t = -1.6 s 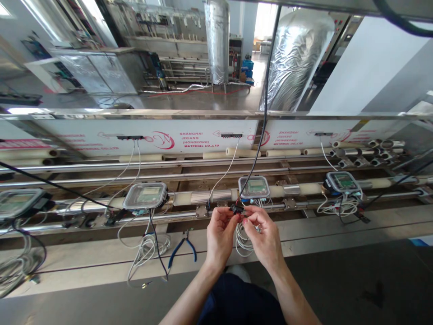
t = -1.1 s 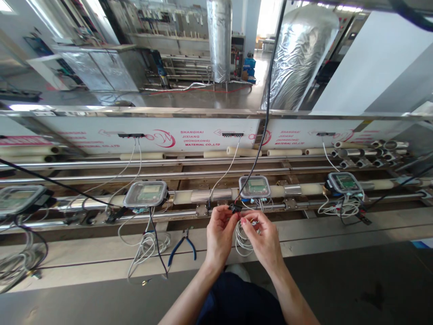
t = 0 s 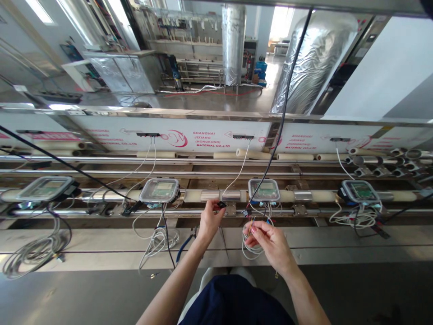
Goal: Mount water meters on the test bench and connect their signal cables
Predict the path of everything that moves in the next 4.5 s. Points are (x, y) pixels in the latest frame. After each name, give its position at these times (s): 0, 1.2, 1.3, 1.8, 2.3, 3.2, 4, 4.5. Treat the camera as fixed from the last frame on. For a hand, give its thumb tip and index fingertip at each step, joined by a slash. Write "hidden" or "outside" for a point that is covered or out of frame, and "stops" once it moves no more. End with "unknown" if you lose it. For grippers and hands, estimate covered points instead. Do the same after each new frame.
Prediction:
small black clip on white cable: (221, 205) (232, 205) (232, 205) (236, 205) (238, 207) (231, 202) stops
black meter signal cable: (252, 227) (245, 216) (245, 216) (246, 215) (247, 215) (242, 227) stops
black meter signal cable: (167, 237) (167, 237) (167, 237) (167, 237) (167, 237) (142, 260) (66, 298) (49, 284)
left hand: (224, 209)/(220, 203) (234, 210)/(227, 209) (234, 210)/(227, 208) (236, 212)/(233, 209) (236, 215)/(236, 211) (159, 285)/(165, 280) (62, 301)/(82, 307) (63, 271)/(87, 264)
right hand: (253, 229)/(246, 229) (243, 215)/(244, 222) (243, 215)/(244, 222) (246, 216)/(241, 220) (247, 215)/(243, 221) (181, 267)/(176, 269) (91, 285)/(108, 274) (59, 274)/(77, 277)

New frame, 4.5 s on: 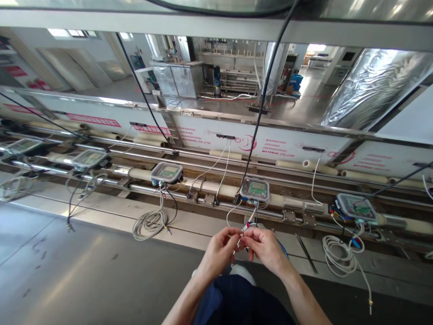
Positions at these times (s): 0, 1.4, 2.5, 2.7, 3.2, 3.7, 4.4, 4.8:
black terminal clip on thick black cable: (237, 198) (237, 198) (237, 198) (237, 198) (230, 204) (222, 205) stops
black meter signal cable: (246, 244) (210, 210) (224, 212) (231, 212) (235, 214) (225, 206) stops
left hand: (242, 236)/(242, 235) (218, 211)/(217, 215) (227, 211)/(226, 215) (232, 210)/(228, 199) (232, 209)/(231, 204) (223, 210)/(223, 206) stops
right hand: (241, 238)/(241, 244) (217, 214)/(216, 219) (231, 214)/(231, 219) (238, 215)/(237, 220) (239, 217)/(238, 222) (231, 214)/(230, 218) (229, 214)/(227, 216) (229, 214)/(226, 215)

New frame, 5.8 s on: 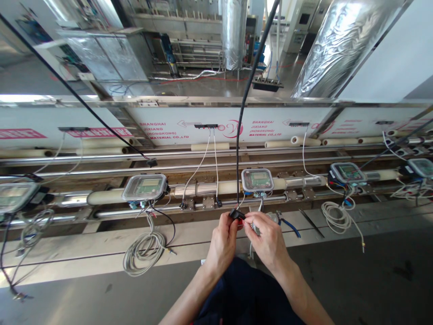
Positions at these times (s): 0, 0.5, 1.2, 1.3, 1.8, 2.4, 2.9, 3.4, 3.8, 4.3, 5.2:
black terminal clip on thick black cable: (237, 215) (237, 217) (238, 205) stops
black meter signal cable: (252, 226) (251, 228) (250, 225) (249, 224) (240, 221) (240, 221) (239, 215) stops
left hand: (237, 222)/(237, 219) (234, 222)/(233, 217) (216, 208)/(215, 201) (217, 206)/(214, 199) (218, 204)/(212, 198) (219, 203)/(214, 199) (218, 203)/(215, 200) (219, 205)/(215, 201) (220, 207)/(216, 203) (219, 209)/(217, 205) (221, 210)/(221, 205)
right hand: (248, 223)/(244, 228) (247, 225)/(245, 227) (242, 223)/(240, 226) (240, 222)/(237, 225) (233, 217)/(227, 219) (231, 220)/(230, 219) (230, 213)/(231, 217) (229, 212)/(230, 217) (230, 213)/(231, 219) (231, 214)/(232, 219) (233, 212)/(230, 215)

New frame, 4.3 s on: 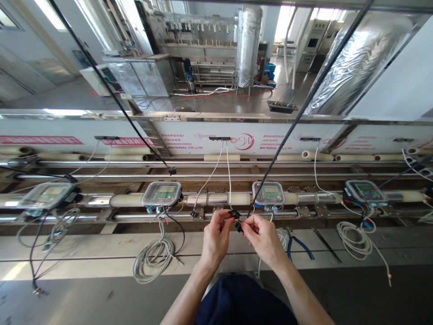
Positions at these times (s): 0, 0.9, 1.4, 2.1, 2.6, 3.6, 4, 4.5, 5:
black meter signal cable: (248, 228) (249, 226) (249, 226) (249, 230) (260, 237) (260, 251) stops
black meter signal cable: (183, 231) (183, 231) (183, 231) (183, 231) (179, 230) (161, 252) (164, 254) (143, 244) (128, 260)
left hand: (233, 219)/(230, 215) (234, 220)/(233, 215) (234, 221)/(234, 217) (220, 230)/(222, 223) (193, 240)/(197, 237) (195, 265)/(196, 272) (192, 260)/(193, 270) (165, 249)/(165, 258) (146, 232)/(156, 234)
right hand: (244, 224)/(245, 231) (246, 223)/(242, 226) (246, 223)/(243, 226) (245, 228)/(241, 224) (233, 239)/(231, 235) (210, 262)/(215, 271) (208, 249)/(217, 259) (173, 232)/(177, 236) (146, 236)/(155, 242)

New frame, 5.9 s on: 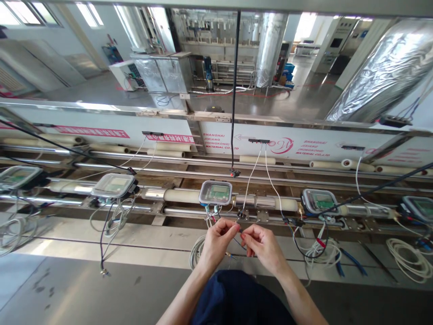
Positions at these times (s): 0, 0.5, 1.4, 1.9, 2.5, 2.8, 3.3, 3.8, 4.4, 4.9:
black terminal clip on thick black cable: (235, 173) (235, 173) (235, 173) (235, 173) (235, 173) (235, 173) (243, 192) (248, 204) (250, 207) (251, 210)
black meter signal cable: (237, 254) (235, 259) (242, 266) (247, 263) (250, 254) (245, 246) (251, 239) (254, 236) (256, 239) (256, 239)
left hand: (238, 227)/(236, 232) (233, 231)/(232, 235) (240, 238)/(239, 242) (242, 239)/(241, 243) (240, 225)/(237, 228) (232, 188)/(229, 178) (243, 196)/(238, 189) (248, 212)/(239, 204) (249, 215)/(238, 209) (247, 216)/(239, 208)
right hand: (242, 234)/(243, 241) (248, 232)/(248, 236) (244, 244)/(243, 249) (246, 242)/(245, 246) (252, 231)/(249, 236) (258, 226)/(255, 231) (267, 221)/(263, 225) (264, 222)/(260, 225) (265, 222)/(263, 228) (265, 223)/(263, 229)

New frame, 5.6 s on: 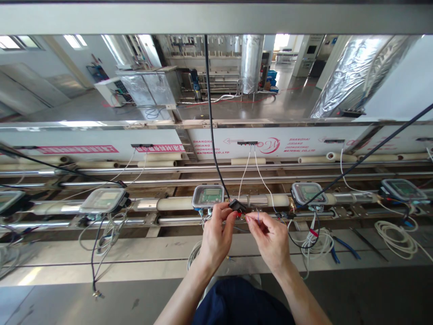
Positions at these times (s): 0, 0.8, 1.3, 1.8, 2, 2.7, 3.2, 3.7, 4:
black meter signal cable: (242, 233) (241, 233) (242, 232) (244, 238) (244, 235) (246, 234) (243, 232) (237, 231) (232, 233)
left hand: (234, 215)/(231, 207) (234, 215)/(232, 206) (237, 217)/(233, 205) (243, 221)/(244, 225) (241, 222)/(241, 227) unknown
right hand: (250, 221)/(246, 221) (250, 220)/(246, 221) (249, 219)/(246, 220) (253, 222)/(252, 220) (255, 227)/(253, 222) (254, 221)/(251, 220) (251, 215)/(248, 217) (241, 212)/(238, 215) (235, 208)/(231, 211)

